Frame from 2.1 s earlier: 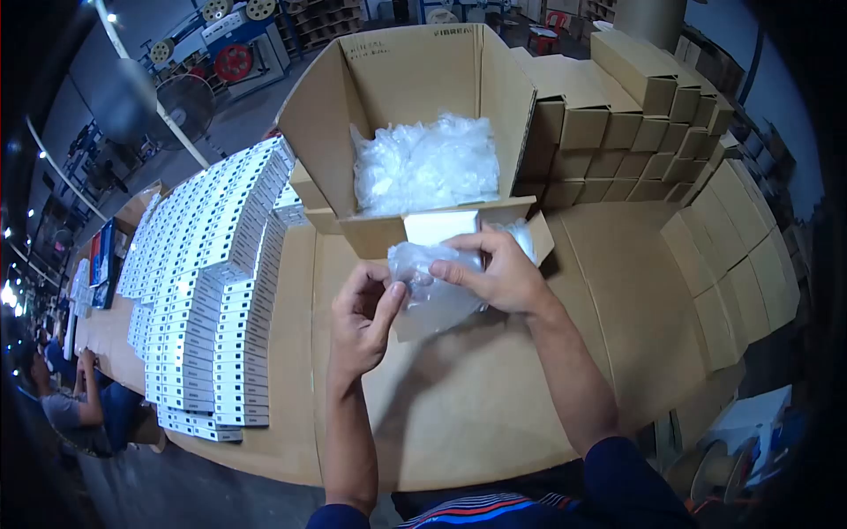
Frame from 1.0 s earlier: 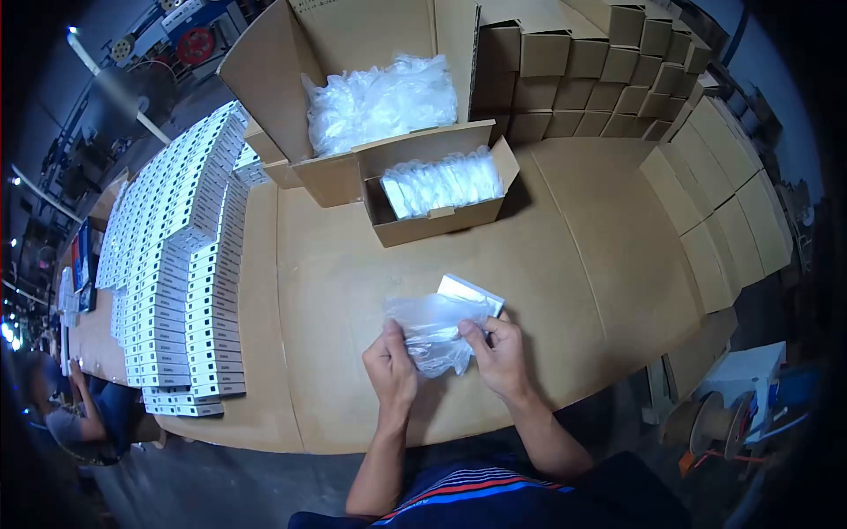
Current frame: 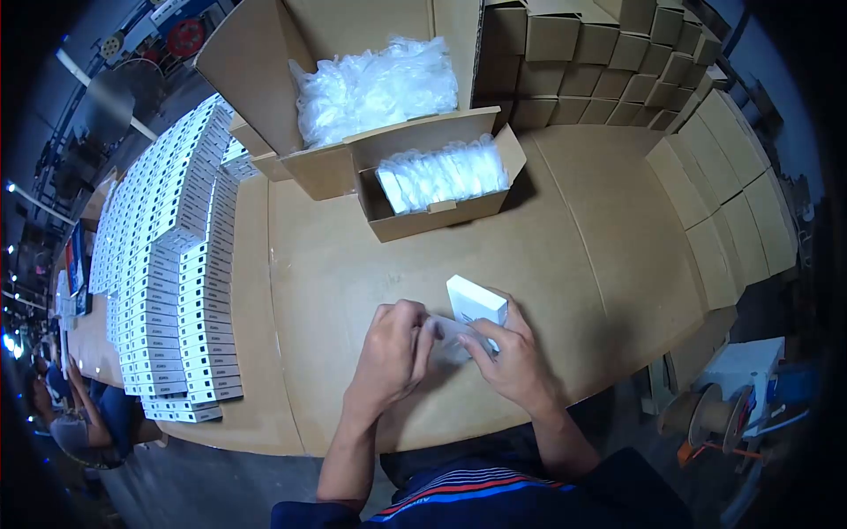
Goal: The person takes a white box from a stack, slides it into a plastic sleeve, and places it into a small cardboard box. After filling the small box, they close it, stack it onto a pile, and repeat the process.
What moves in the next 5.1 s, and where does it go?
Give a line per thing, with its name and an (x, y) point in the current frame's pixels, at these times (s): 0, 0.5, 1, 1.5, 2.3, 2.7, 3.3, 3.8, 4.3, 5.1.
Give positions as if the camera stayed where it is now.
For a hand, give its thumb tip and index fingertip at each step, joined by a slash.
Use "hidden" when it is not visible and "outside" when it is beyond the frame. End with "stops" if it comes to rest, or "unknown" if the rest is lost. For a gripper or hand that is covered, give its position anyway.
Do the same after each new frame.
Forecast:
white product box: (476, 305) (498, 297) (496, 304) (529, 277) (419, 300) (426, 301) (437, 316) (436, 319) (438, 325) (432, 329)
clear plastic sleeve: (447, 339) (442, 306) (447, 292) (439, 330) (431, 327) (434, 337) (437, 313) (431, 314) (431, 324) (424, 330)
left hand: (426, 326)/(422, 307) (362, 289)/(340, 267) (437, 340)/(414, 290) (446, 351)/(418, 322) (446, 344)/(416, 301) (393, 320)/(413, 306) (393, 322)/(404, 287) (385, 310)/(397, 283) (403, 315)/(419, 312) (414, 335)/(394, 289)
right hand: (463, 338)/(470, 328) (484, 327)/(492, 326) (479, 324)/(479, 313) (539, 298)/(554, 261) (466, 303)/(425, 291) (464, 286)/(452, 254) (477, 293)/(467, 288) (474, 292)/(461, 282) (470, 303)/(454, 294) (444, 342)/(441, 318)

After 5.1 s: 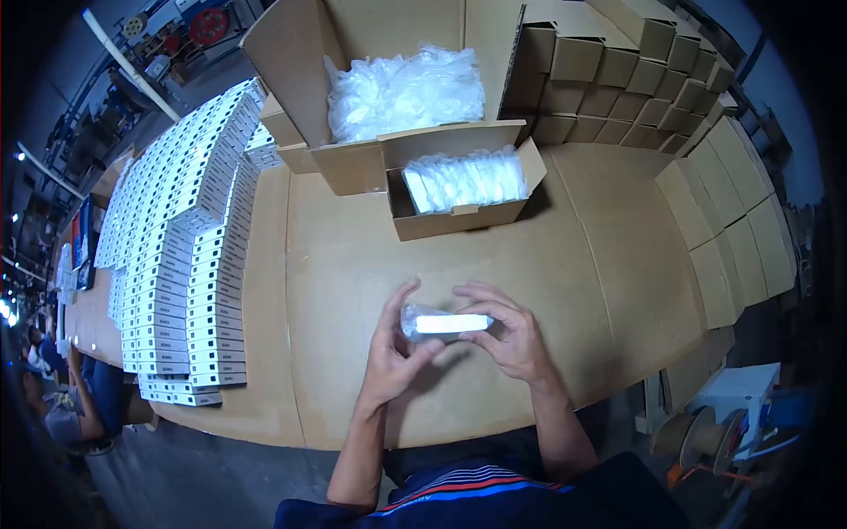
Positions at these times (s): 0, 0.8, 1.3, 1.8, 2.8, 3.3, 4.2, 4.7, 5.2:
white product box: (451, 324) (428, 185) (400, 185) (396, 191) stops
clear plastic sleeve: (443, 324) (423, 179) (400, 182) (396, 190) stops
white product box: hidden hidden hidden hidden (187, 231) (268, 202) (446, 23) (399, 29) (485, 191)
clear plastic sleeve: hidden hidden hidden hidden hidden hidden (369, 69) (380, 61) (423, 233)
left hand: (434, 328)/(417, 283) (409, 251)/(390, 209) (386, 260)/(381, 215) (341, 264)/(328, 224) (191, 248)/(182, 231) (285, 247)/(269, 235) (366, 55)/(355, 55) (352, 43)/(349, 46) (358, 206)/(370, 225)
right hand: (460, 337)/(459, 314) (441, 204)/(451, 189) (397, 202)/(405, 188) (384, 249)/(396, 201) (211, 209)/(180, 180) (272, 210)/(262, 194) (431, 52)/(428, 36) (383, 56)/(401, 60) (468, 230)/(466, 219)

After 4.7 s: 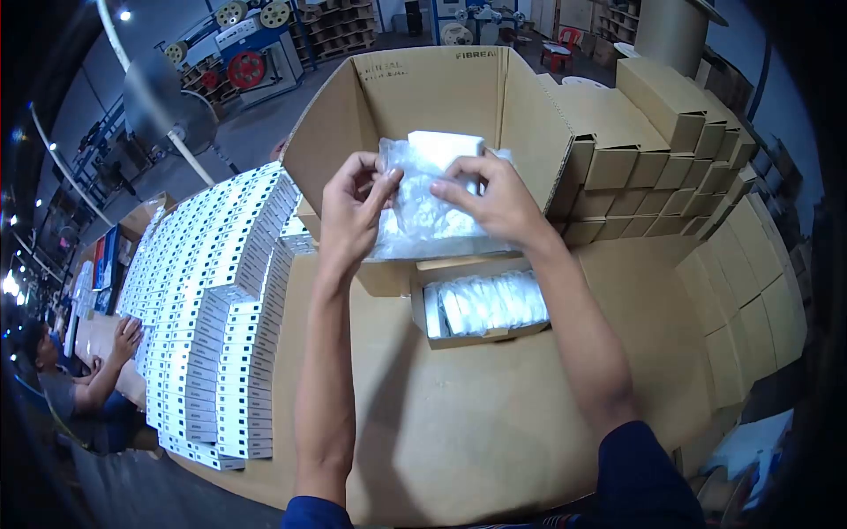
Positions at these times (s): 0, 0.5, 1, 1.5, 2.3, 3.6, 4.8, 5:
white product box: (446, 159) (518, 342) (501, 398) (510, 396) (519, 404) (545, 409) (459, 402) (468, 401)
clear plastic sleeve: (426, 196) (460, 380) (466, 419) (470, 434) (489, 437) (471, 425) stops
left hand: (397, 172)/(394, 173) (403, 356)/(413, 370) (418, 409)/(411, 399) (447, 421)/(445, 420) (478, 422)/(478, 417) (477, 436)/(461, 412) (434, 418)/(450, 403) (431, 412)/(452, 395)
right hand: (430, 193)/(446, 193) (500, 380)/(498, 361) (481, 430)/(477, 421) (505, 418)/(501, 418) (499, 431)/(508, 423) (548, 420)/(564, 415) (492, 414)/(502, 383) (508, 407)/(505, 395)

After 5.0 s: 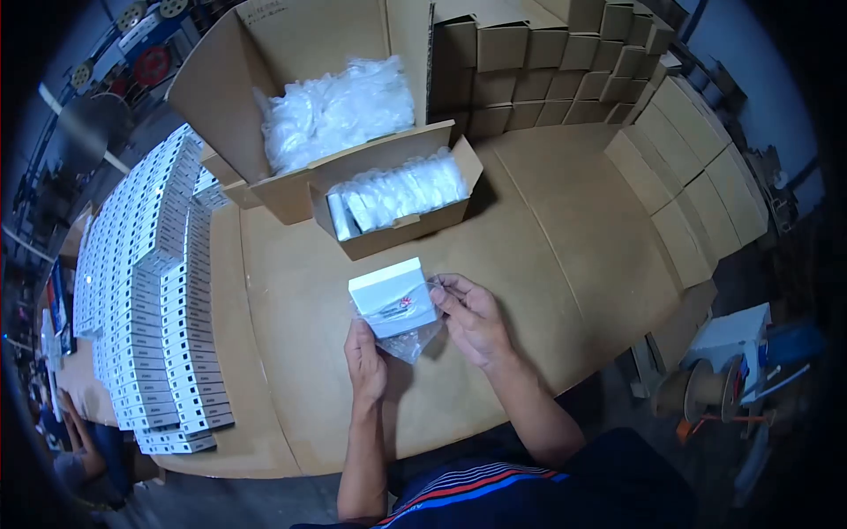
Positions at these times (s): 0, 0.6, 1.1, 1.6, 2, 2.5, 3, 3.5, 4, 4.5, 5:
white product box: (393, 299) (408, 310) (426, 318) (412, 321) (410, 324) (413, 330) (373, 239) (352, 207) (349, 198) (352, 211) hidden
clear plastic sleeve: (404, 325) (406, 306) (421, 312) (405, 317) (404, 320) (412, 332) (370, 239) (348, 205) (349, 194) (352, 209) hidden
left hand: (358, 320)/(378, 299) (356, 315)/(372, 279) (394, 313)/(403, 302) (377, 307)/(396, 309) (366, 306)/(375, 295) (401, 336)/(391, 306) (369, 294)/(307, 233) (378, 243)/(327, 198) (373, 242)/(326, 202) (381, 248)/(334, 199) (397, 244)/(320, 192)
right hand: (436, 295)/(431, 283) (445, 289)/(440, 283) (446, 289)/(445, 285) (423, 304)/(424, 299) (415, 324)/(414, 300) (422, 334)/(412, 311) (389, 250)/(387, 223) (346, 229)/(342, 203) (342, 226)/(344, 199) (355, 261)/(360, 203) (448, 233)/(452, 178)

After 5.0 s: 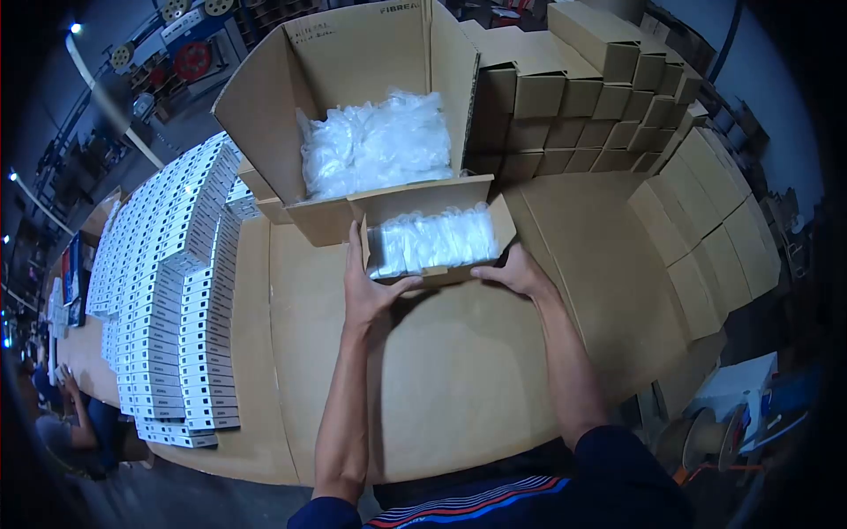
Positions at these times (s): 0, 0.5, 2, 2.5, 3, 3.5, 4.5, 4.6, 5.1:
small cardboard box: (431, 239) (448, 296) (447, 306) (446, 304) (444, 295) (443, 292) (437, 287) (438, 284) (526, 310)
left hand: (423, 282)/(354, 223) (442, 328)/(380, 268) (412, 341)/(407, 323) (424, 350)/(426, 325) (414, 343)/(426, 319) (438, 332)/(432, 330) (445, 326)/(421, 312) (443, 320)/(421, 309) (505, 325)/(493, 279)
right hand: (472, 275)/(480, 222) (471, 335)/(505, 281) (460, 351)/(466, 345) (519, 328)/(522, 318) (461, 343)/(463, 306) (465, 329)/(471, 324) (466, 320)/(494, 290) (466, 317)/(495, 278) (566, 355)/(609, 310)

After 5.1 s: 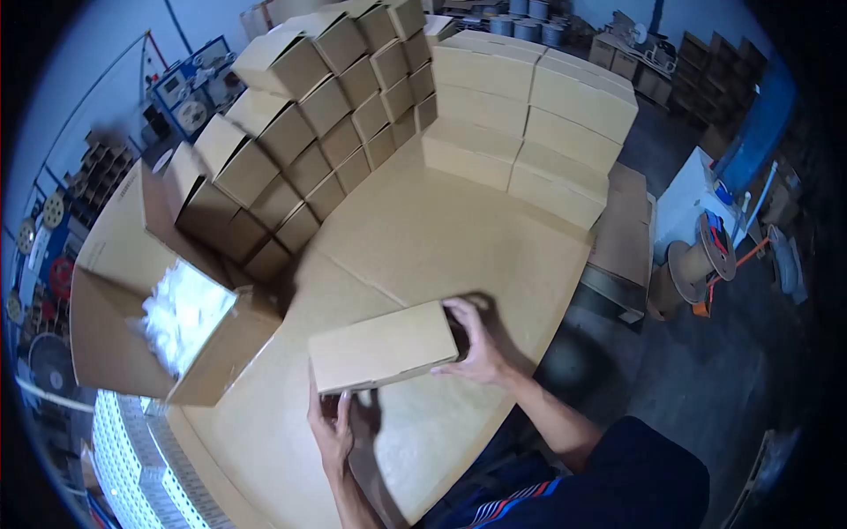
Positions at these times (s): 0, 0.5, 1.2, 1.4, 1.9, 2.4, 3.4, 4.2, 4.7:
small cardboard box: (384, 348) (462, 143) (467, 135) (484, 142) stops
small cardboard box: (281, 61) (281, 61) (281, 61) (281, 61) (294, 55) (251, 27) (326, 430) (319, 440) (259, 363)
left hand: (349, 391)/(313, 361) (436, 141)/(416, 113) (440, 138)/(428, 121) (441, 143)/(426, 126) (252, 21)/(233, 46) (220, 15)/(240, 22) (332, 493)/(241, 450) (315, 474)/(256, 459) (211, 420)/(209, 395)
right hand: (430, 374)/(446, 300) (501, 155)/(529, 131) (512, 158)/(526, 142) (510, 158)/(527, 141) (285, 78)/(301, 27) (228, 39)/outside (359, 437)/(315, 391) (348, 433)/(329, 397) (287, 305)/(282, 295)

